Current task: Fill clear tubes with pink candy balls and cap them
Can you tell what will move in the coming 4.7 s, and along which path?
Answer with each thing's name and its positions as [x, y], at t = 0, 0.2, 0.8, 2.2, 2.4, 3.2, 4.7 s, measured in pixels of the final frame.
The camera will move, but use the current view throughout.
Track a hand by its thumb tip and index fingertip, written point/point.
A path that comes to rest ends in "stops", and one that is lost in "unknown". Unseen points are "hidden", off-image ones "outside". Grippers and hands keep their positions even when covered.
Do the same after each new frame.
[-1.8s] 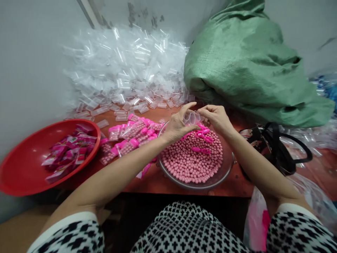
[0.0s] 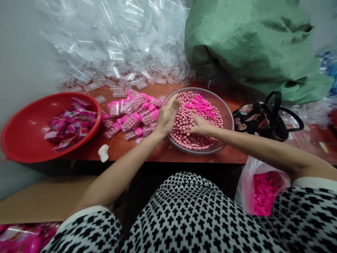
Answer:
bunch of clear tubes: [191, 124] [194, 117] [189, 121] hidden hidden hidden hidden
left hand: [177, 98]/[181, 96] [179, 107]/[183, 108] [196, 124]/[188, 121] [199, 121]/[198, 117] [198, 118]/[197, 113] [197, 121]/[198, 116] [198, 122]/[198, 121]
right hand: [186, 130]/[184, 119] [188, 127]/[190, 110] unknown

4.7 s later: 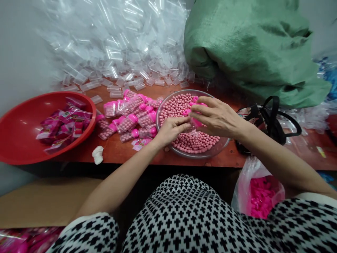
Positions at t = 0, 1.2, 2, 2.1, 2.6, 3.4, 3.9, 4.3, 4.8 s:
clear candy tube: [191, 125] hidden [134, 106] stops
pink flip cap: [196, 122] hidden [138, 98] stops
clear candy tube: hidden [184, 126] [190, 119] [193, 118] [195, 120] [188, 118] [194, 121] [190, 121] [189, 126]
pink flip cap: hidden hidden hidden hidden hidden [211, 113] [204, 116] [196, 114] [193, 122]
right hand: [195, 126]/[188, 118] [201, 113]/[201, 109] [194, 121]/[197, 113] [196, 123]/[198, 114] [205, 120]/[200, 112] [211, 116]/[212, 113] [200, 120]/[199, 112] [198, 118]/[193, 111] [194, 124]/[189, 120]

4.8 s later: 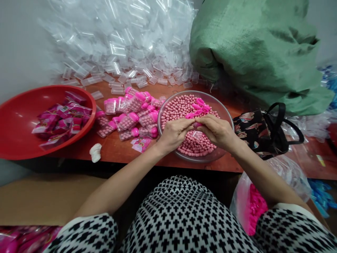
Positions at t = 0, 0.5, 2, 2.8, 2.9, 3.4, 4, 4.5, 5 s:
clear candy tube: [192, 129] [191, 122] [129, 101] [138, 108] stops
pink flip cap: [197, 124] [199, 112] [132, 92] [141, 100] stops
clear candy tube: hidden hidden [185, 123] [204, 134] [205, 135] [198, 122] [197, 125] [197, 128] [197, 136]
pink flip cap: hidden hidden hidden hidden hidden [204, 123] [203, 129] [203, 124] [202, 135]
left hand: [194, 126]/[200, 122] [195, 118]/[195, 114] [142, 95]/[135, 83] [202, 135]/[203, 130] [201, 136]/[203, 132] [198, 121]/[194, 118] [199, 123]/[197, 121] [198, 128]/[200, 124] [197, 136]/[203, 132]
right hand: [197, 126]/[192, 122] [211, 123]/[205, 112] [180, 131]/[182, 120] [203, 139]/[203, 135] [206, 142]/[205, 141] [205, 123]/[201, 124] [198, 127]/[195, 119] [201, 126]/[199, 121] [200, 137]/[203, 140]

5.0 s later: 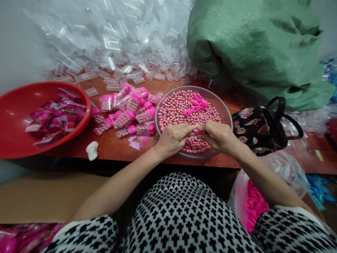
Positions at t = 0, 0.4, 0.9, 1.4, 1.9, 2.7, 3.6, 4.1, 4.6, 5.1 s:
clear candy tube: [193, 133] [190, 123] [194, 129] [192, 129] [124, 98] [121, 110] stops
pink flip cap: [199, 131] [199, 115] [202, 126] [198, 122] [129, 89] [121, 101] stops
clear candy tube: [197, 130] [197, 130] [196, 130] [195, 130] [194, 130] [194, 120] [198, 134] [193, 124] [190, 125] [194, 131]
pink flip cap: hidden hidden hidden hidden hidden hidden [190, 112] [191, 106] [197, 120] [201, 128]
left hand: [194, 132]/[200, 129] [194, 120]/[194, 114] [196, 129]/[200, 122] [194, 123]/[197, 118] [131, 88]/[126, 86] [198, 123]/[199, 118] [200, 136]/[204, 133] [193, 125]/[197, 121] [192, 125]/[196, 119] [195, 131]/[202, 127]
right hand: [197, 134]/[200, 137] [210, 129]/[204, 112] [203, 122]/[194, 127] [202, 111]/[191, 122] [192, 135]/[190, 134] [198, 126]/[201, 117] [195, 109]/[192, 109] [191, 109]/[189, 108] [200, 123]/[196, 120] [204, 133]/[200, 133]

